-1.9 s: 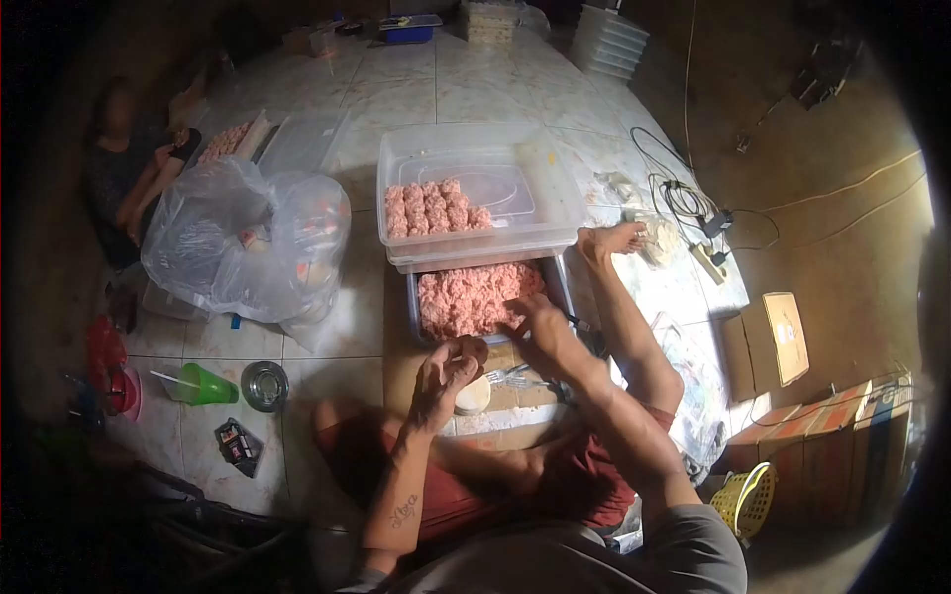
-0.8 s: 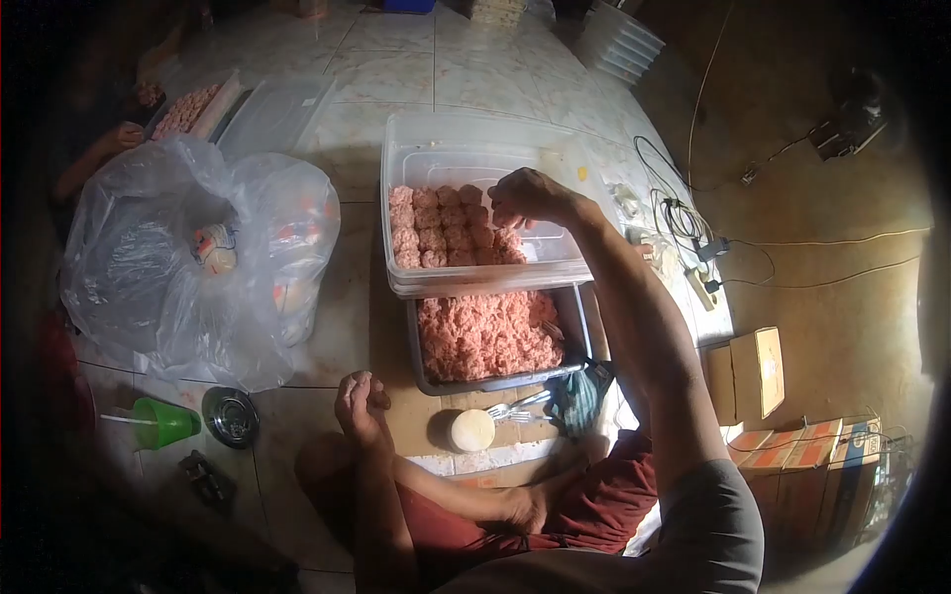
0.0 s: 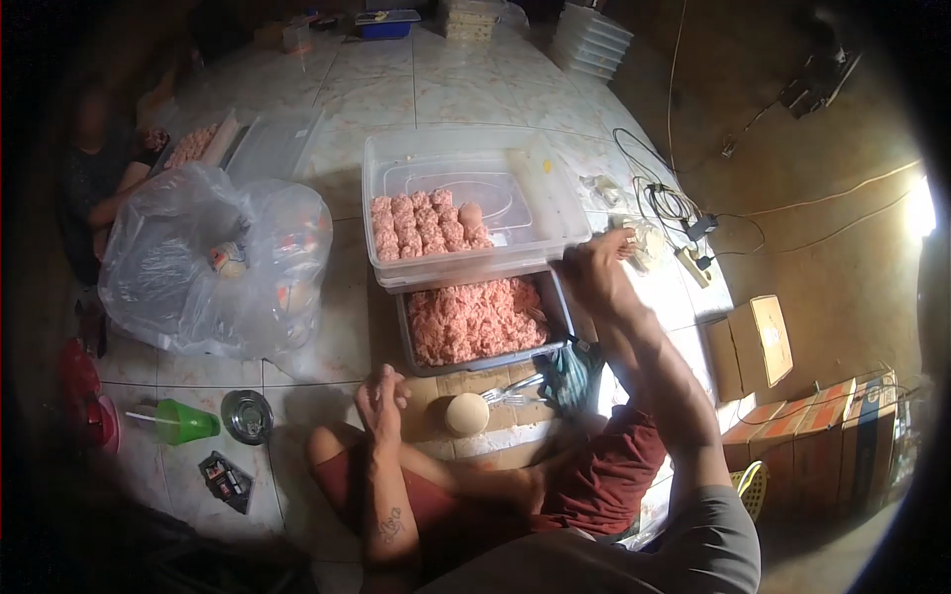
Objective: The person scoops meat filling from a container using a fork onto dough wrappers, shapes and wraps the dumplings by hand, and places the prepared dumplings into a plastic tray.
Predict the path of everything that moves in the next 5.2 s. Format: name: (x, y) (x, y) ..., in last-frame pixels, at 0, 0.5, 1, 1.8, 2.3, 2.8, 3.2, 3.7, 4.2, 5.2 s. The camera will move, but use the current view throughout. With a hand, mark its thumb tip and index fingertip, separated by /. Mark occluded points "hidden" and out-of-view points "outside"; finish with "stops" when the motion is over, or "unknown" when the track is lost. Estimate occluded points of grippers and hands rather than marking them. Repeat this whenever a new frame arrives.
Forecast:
metal fork: (535, 315) (523, 322) (511, 330) (494, 323) (536, 329) (482, 408) (488, 422) (458, 432) (484, 419) (485, 417)
meat dumpling in dough wrapper: hidden hidden hidden (471, 416) (472, 392) (454, 402) (444, 421) (438, 411) (444, 427) (442, 417)
left hand: (389, 368)/(398, 381) (473, 421)/(472, 415) (473, 424)/(471, 416) (478, 420)/(468, 417) (438, 373)/(475, 362) (394, 384)/(461, 355) (398, 393)/(470, 385) (380, 403)/(436, 367) (388, 398)/(467, 396) (389, 405)/(452, 375)
right hand: (556, 268)/(571, 253) (537, 308)/(543, 301) (530, 325)/(531, 324) (505, 320)/(510, 320) (556, 343)/(552, 332) (520, 419)/(506, 411) (535, 420)/(506, 410) (489, 445)/(480, 442) (519, 419)/(499, 416) (518, 440)/(509, 429)

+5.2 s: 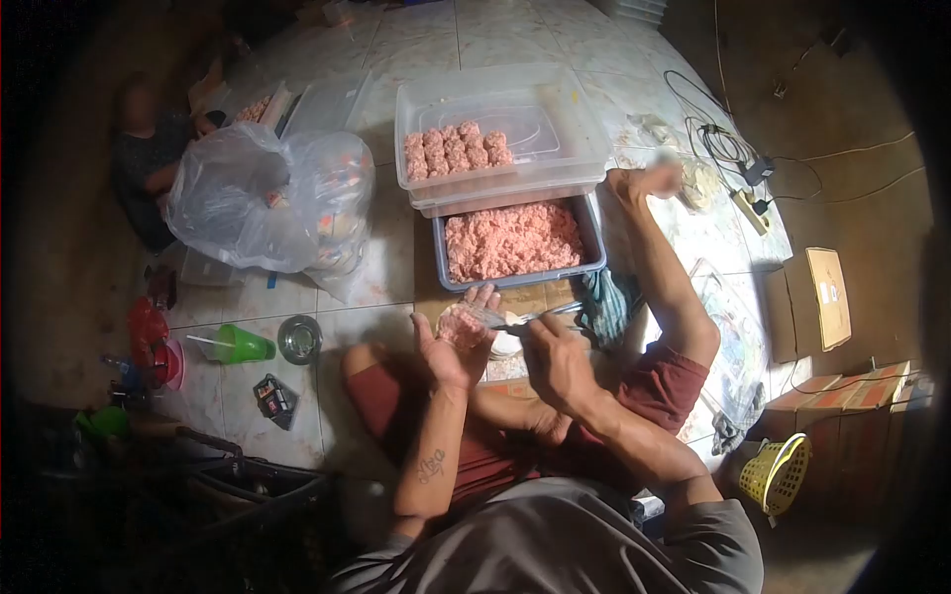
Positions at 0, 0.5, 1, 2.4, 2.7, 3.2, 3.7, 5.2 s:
metal fork: (496, 324) (499, 327) (529, 290) (518, 325) (536, 339) (543, 336) (516, 332) (536, 330)
meat dumpling in dough wrapper: (461, 325) (475, 329) (499, 336) (483, 319) (468, 321) (466, 324) (495, 325) (507, 325)
left hand: (411, 311)/(473, 286) (420, 300)/(482, 287) (514, 343)/(512, 310) (531, 330)/(502, 311) (505, 332)/(479, 299) (509, 341)/(489, 316) (517, 333)/(503, 314) (532, 330)/(517, 322)
right hand: (526, 349)/(518, 337) (536, 338)/(527, 328) (520, 326)/(518, 321) (528, 350)/(522, 344) (545, 360)/(533, 358) (553, 362)/(542, 356) (562, 342)/(548, 327) (568, 352)/(556, 337)

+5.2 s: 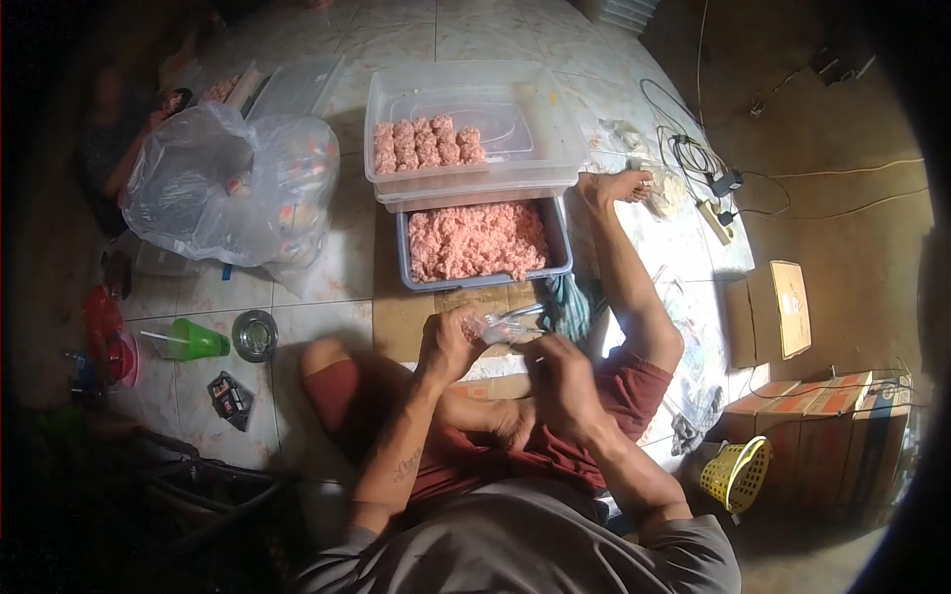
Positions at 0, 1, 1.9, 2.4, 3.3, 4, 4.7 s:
metal fork: (505, 336) (495, 326) (488, 257) (497, 299) (468, 311) (536, 249) (531, 247)
meat dumpling in dough wrapper: (473, 328) (462, 322) (415, 345) (454, 298) (443, 310) (444, 289) (467, 112)
left hand: (499, 334)/(483, 325) (494, 327)/(473, 321) (456, 359)/(439, 339) (484, 303)/(464, 299) (480, 311)/(457, 307) (460, 298)/(452, 278) (347, 251)/(354, 258)
right hand: (538, 359)/(526, 344) (534, 349)/(524, 337) (509, 245)/(514, 247) (524, 315)/(517, 306) (512, 331)/(507, 323) (540, 259)/(539, 249) (462, 101)/(467, 103)

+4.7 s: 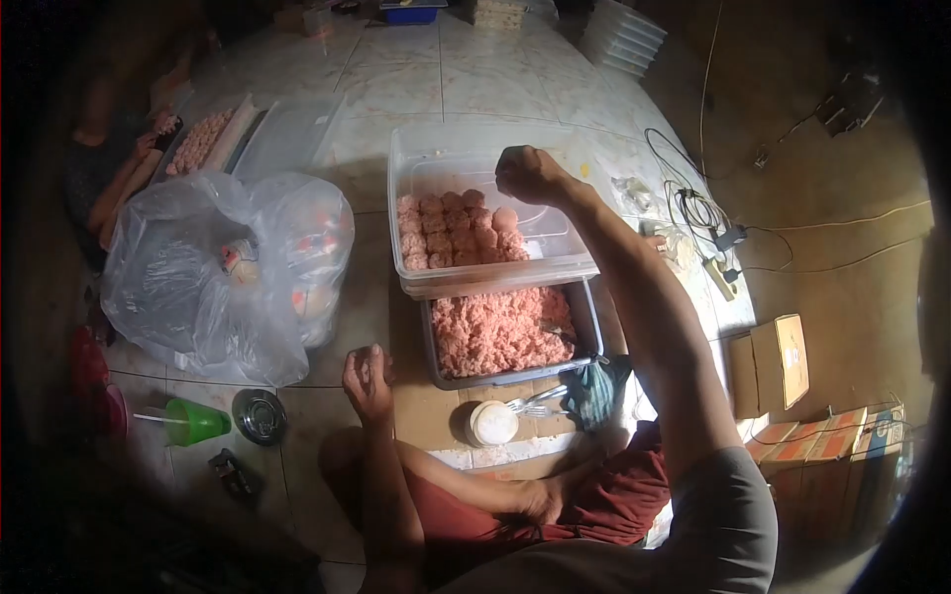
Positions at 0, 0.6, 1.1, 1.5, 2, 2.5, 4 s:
metal fork: (556, 330) (556, 330) (556, 330) (566, 335) (493, 316) (468, 335) (500, 392)
meat dumpling in dough wrapper: hidden hidden hidden hidden (495, 421) (494, 426) (488, 392)
left hand: (372, 350)/(380, 356) (366, 356)/(373, 361) (592, 450)/(579, 440) (504, 444)/(506, 428) (500, 435)/(495, 428) (505, 433)/(495, 431) (421, 382)/(488, 353)
right hand: (501, 178)/(504, 178) (550, 188)/(544, 202) (457, 516)/(452, 501) (601, 343)/(598, 331) (516, 329)/(514, 323) (487, 336)/(489, 338) (537, 421)/(527, 414)

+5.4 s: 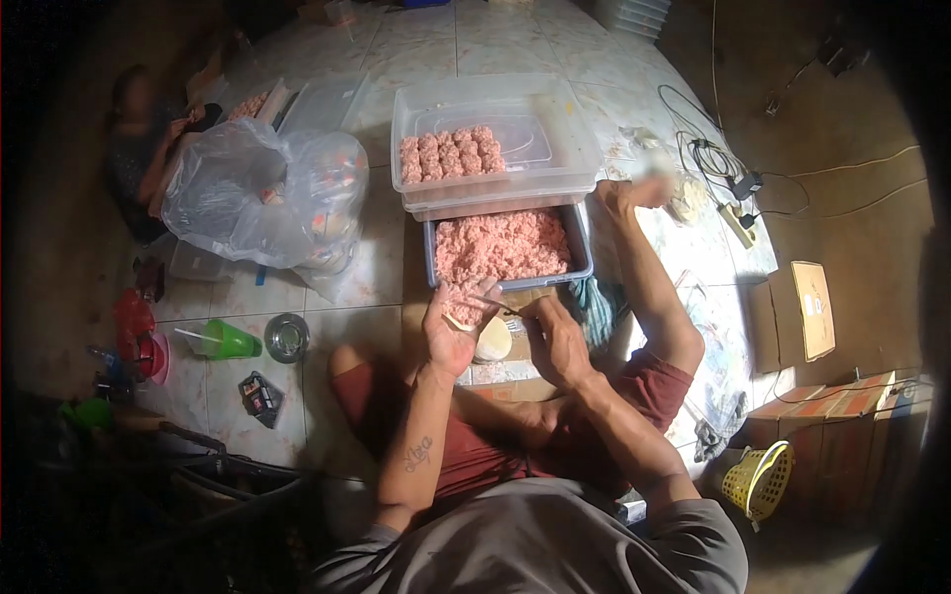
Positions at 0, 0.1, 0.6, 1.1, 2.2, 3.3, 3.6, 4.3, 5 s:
metal fork: (498, 304) (503, 308) (510, 233) (483, 328) (515, 316) (500, 333) (522, 335) (498, 346) (518, 327)
meat dumpling in dough wrapper: (464, 310) (474, 313) (467, 306) (465, 299) (490, 335) (476, 323) (452, 316) (480, 329) (490, 333)
left hand: (441, 283)/(481, 279) (456, 286)/(487, 279) (459, 290)/(474, 272) (412, 280)/(469, 260) (464, 290)/(480, 284) (504, 331)/(489, 318) (494, 326)/(471, 309) (518, 343)/(493, 310) (508, 348)/(502, 320)
right hand: (534, 319)/(531, 313) (527, 323)/(523, 314) (538, 249)/(536, 247) (520, 333)/(510, 324) (494, 329)/(494, 320) (517, 351)/(509, 351) (531, 354)/(520, 351) (507, 363)/(496, 355) (550, 335)/(539, 325)

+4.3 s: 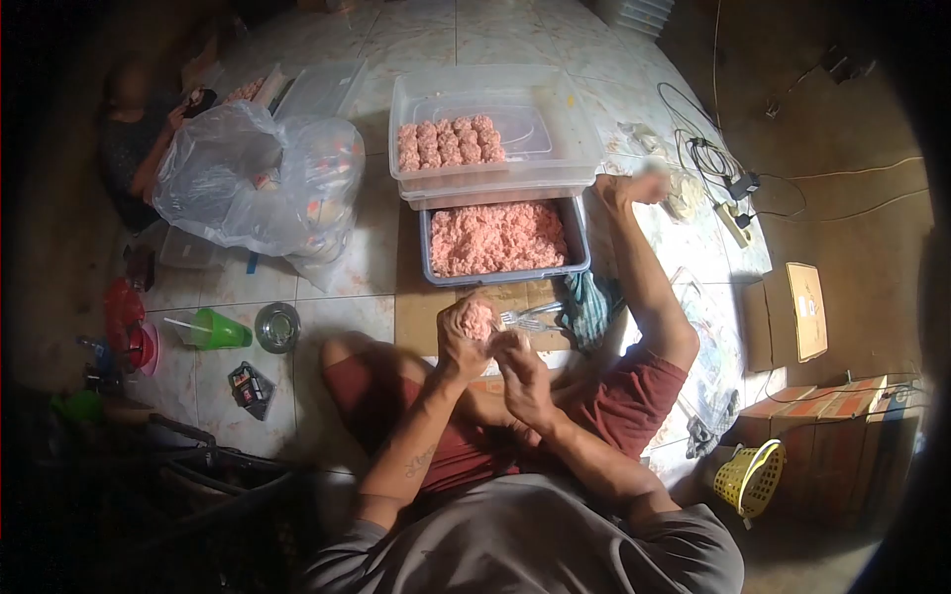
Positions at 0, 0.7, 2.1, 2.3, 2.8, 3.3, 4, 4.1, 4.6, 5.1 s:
metal fork: (495, 339) (530, 317) (531, 312) (539, 303) (529, 313) (529, 305) (549, 245) stops
meat dumpling in dough wrapper: (477, 321) (487, 325) (471, 318) (466, 314) (472, 317) (460, 319) (453, 272) (447, 226) (402, 113) (384, 114)
left hand: (515, 335)/(490, 302) (505, 341)/(500, 312) (502, 321)/(483, 310) (502, 321)/(485, 306) (501, 326)/(486, 310) (501, 333)/(490, 310) (431, 265)/(457, 260) (410, 260)/(425, 253) (386, 255)/(389, 260) (389, 255)/(398, 263)
right hand: (503, 356)/(493, 347) (549, 328)/(538, 318) (544, 334)/(541, 329) (538, 335)/(536, 332) (544, 336)/(543, 331) (554, 333)/(551, 331) (469, 273)/(466, 248) (456, 231)/(455, 214) (407, 104)/(408, 104) (431, 77)/(434, 72)

